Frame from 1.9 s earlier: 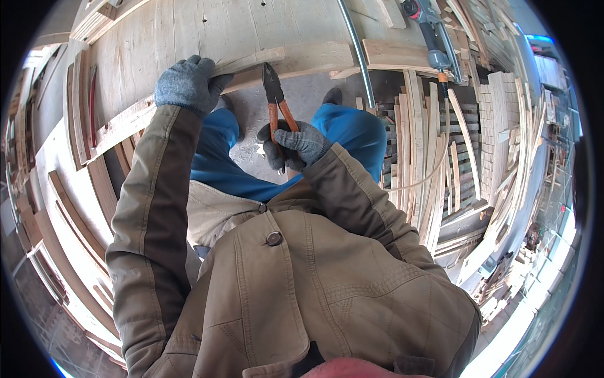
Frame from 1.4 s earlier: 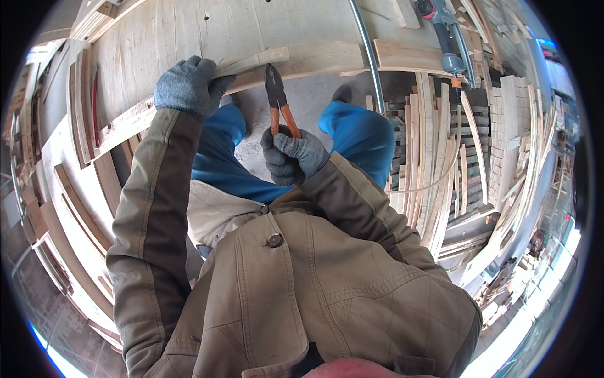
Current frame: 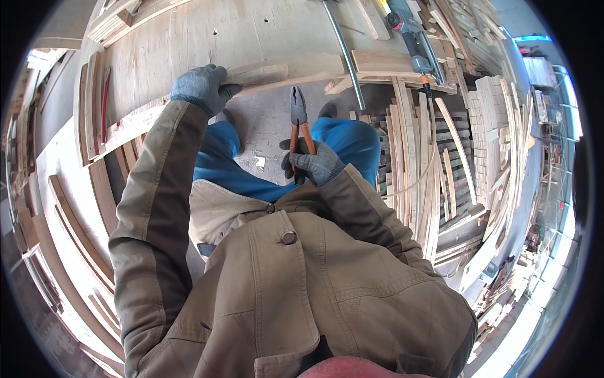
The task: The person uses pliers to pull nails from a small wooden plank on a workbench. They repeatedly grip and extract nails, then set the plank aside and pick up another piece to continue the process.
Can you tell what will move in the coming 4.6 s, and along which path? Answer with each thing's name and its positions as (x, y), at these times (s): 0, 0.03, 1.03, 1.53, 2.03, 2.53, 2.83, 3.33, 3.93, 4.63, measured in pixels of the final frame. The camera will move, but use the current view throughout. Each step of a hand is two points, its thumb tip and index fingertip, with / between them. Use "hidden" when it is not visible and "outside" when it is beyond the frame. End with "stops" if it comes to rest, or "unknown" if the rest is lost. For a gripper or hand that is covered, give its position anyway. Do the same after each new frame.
orange-handled pliers: (299, 123) (301, 123) (298, 78) (296, 68) (288, 84) (326, 76) (334, 69) (284, 79) (289, 76) (306, 64)
left hand: (236, 86)/(221, 78) (236, 87)/(222, 77) (244, 90)/(231, 64) stops
right hand: (289, 156)/(282, 147) (290, 157)/(284, 148) (304, 122)/(310, 85) (300, 116)/(308, 81) (294, 117)/(299, 90) (325, 118)/(332, 92) (333, 107)/(339, 85) (296, 109)/(299, 93) (299, 107)/(303, 94) (317, 95)/(315, 88)

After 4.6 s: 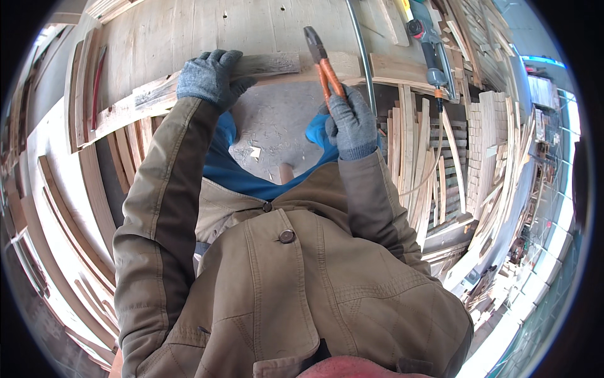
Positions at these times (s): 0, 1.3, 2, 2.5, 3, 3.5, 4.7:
orange-handled pliers: (324, 62) (323, 41) stops
right hand: (331, 97)/(328, 89) (381, 37)/(388, 22) (381, 33)/(382, 26) (361, 77)/(358, 75) (317, 77)/(319, 76) (311, 68)/(314, 70) (305, 65)/(312, 66)

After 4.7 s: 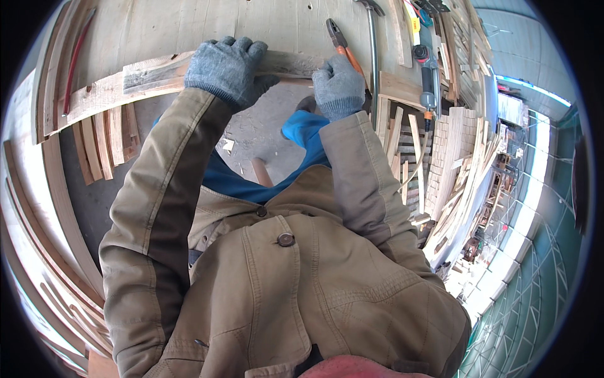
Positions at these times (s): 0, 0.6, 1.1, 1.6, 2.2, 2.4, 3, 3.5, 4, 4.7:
right hand: (319, 70)/(325, 73) (318, 72)/(324, 74) (311, 73)/(318, 78) (312, 77)/(318, 72) (312, 94)/(314, 75) (311, 95)/(314, 82) (313, 87)/(316, 85) (316, 83)/(319, 84) (310, 79)/(312, 83) (323, 79)/(326, 77)

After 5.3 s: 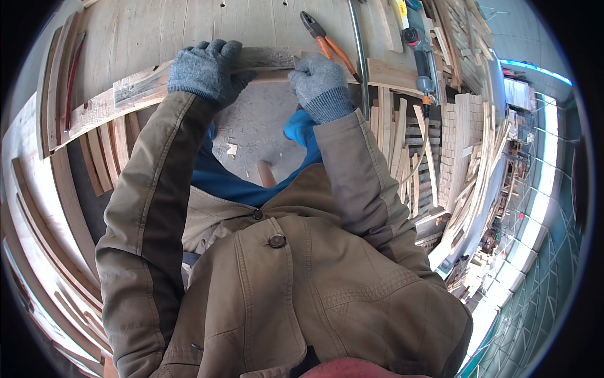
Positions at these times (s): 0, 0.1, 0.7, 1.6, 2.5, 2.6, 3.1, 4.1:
left hand: (248, 73)/(233, 45) (248, 73)/(233, 45) (248, 73)/(233, 46) (248, 73)/(234, 45) (244, 74)/(230, 45) (243, 75)/(229, 45) (241, 74)/(229, 45) (232, 70)/(232, 44)
right hand: (293, 74)/(299, 75) (294, 73)/(299, 75) (305, 65)/(307, 63) (299, 65)/(302, 64) (383, 64)/(387, 66) (384, 66)/(388, 68) (391, 69)/(400, 70) (342, 88)/(342, 100)

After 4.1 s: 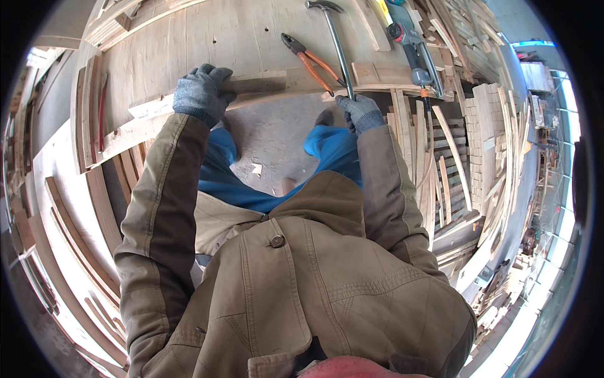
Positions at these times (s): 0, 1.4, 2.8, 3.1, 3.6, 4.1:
orange-handled pliers: (305, 57) (310, 50) (295, 122) stops
left hand: (231, 95)/(227, 73) (234, 95)/(233, 84) (234, 95)/(231, 82) unknown
right hand: (337, 97)/(341, 108) (328, 79)/(328, 69) (295, 157)/(298, 151) (295, 156)/(298, 149) (291, 157)/(293, 150) (285, 155)/(288, 148)

